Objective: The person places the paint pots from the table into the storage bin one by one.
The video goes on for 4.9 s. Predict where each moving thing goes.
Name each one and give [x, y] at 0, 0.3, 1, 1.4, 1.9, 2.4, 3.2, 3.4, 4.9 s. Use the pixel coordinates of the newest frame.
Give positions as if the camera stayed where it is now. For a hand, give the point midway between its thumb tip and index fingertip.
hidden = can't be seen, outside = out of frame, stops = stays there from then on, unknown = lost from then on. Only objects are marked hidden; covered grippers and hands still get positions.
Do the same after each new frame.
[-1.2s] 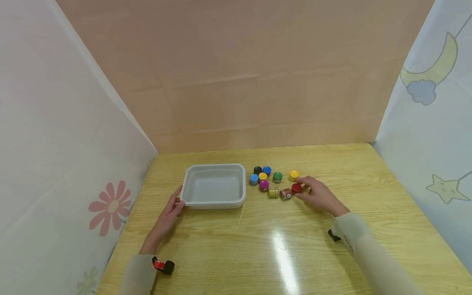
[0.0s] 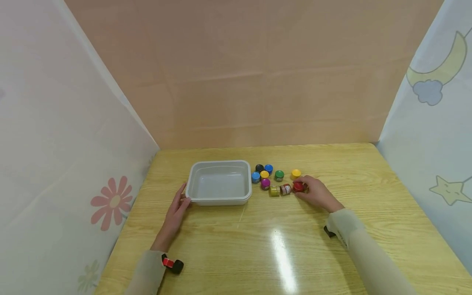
red paint pot: [298, 188] [298, 188] [298, 188] [302, 187] [299, 177] [288, 171] [267, 169] [261, 169] [216, 174]
right hand: [300, 190] [300, 190] [300, 191] [303, 189] [301, 179] [290, 172] [267, 169] [260, 169] [215, 175]

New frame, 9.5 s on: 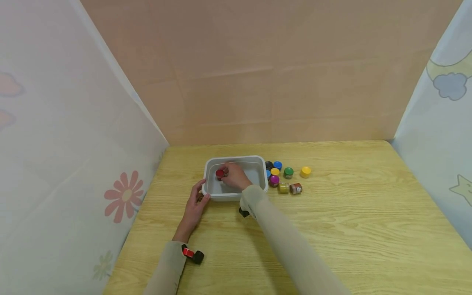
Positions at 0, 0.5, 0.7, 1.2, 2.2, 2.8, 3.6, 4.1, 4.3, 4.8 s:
yellow paint pot: [305, 171] [305, 171] [305, 171] [305, 171] [305, 171] [306, 171] [306, 170] [304, 163] [300, 160] [291, 157]
right hand: [224, 176] [223, 175] [226, 174] [249, 167] [308, 164] [308, 169] [309, 168] [307, 161] [305, 157] [297, 152]

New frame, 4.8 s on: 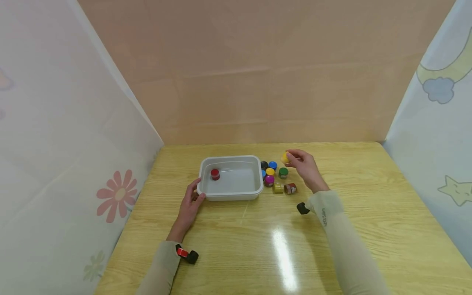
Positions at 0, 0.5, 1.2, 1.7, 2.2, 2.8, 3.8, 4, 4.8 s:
yellow paint pot: [286, 157] [275, 157] [260, 159] [249, 162] [242, 162] [234, 166] [222, 172] [222, 173] [220, 180]
right hand: [292, 153] [280, 152] [265, 155] [253, 158] [241, 159] [232, 166] [222, 173] [221, 174] [221, 181]

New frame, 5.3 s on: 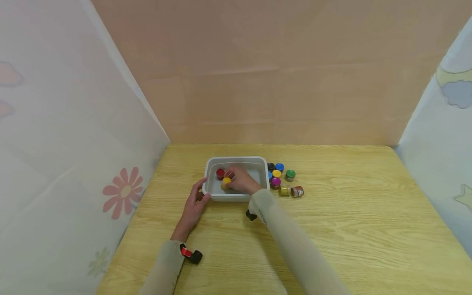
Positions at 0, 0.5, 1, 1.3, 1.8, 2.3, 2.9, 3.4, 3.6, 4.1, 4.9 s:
right hand: [227, 183] [225, 182] [223, 182] [222, 182] [223, 180] [234, 176] [273, 174] [300, 181] [299, 186] [297, 193] [300, 189]

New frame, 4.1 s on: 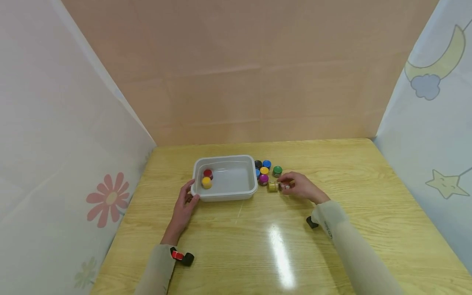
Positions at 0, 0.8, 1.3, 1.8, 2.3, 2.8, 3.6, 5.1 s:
brown paint pot: [284, 187] [286, 184] [279, 177] [264, 174] [243, 173] [227, 175] [212, 182] [209, 185]
right hand: [284, 188] [287, 185] [280, 178] [264, 175] [243, 174] [227, 175] [210, 184] [208, 191]

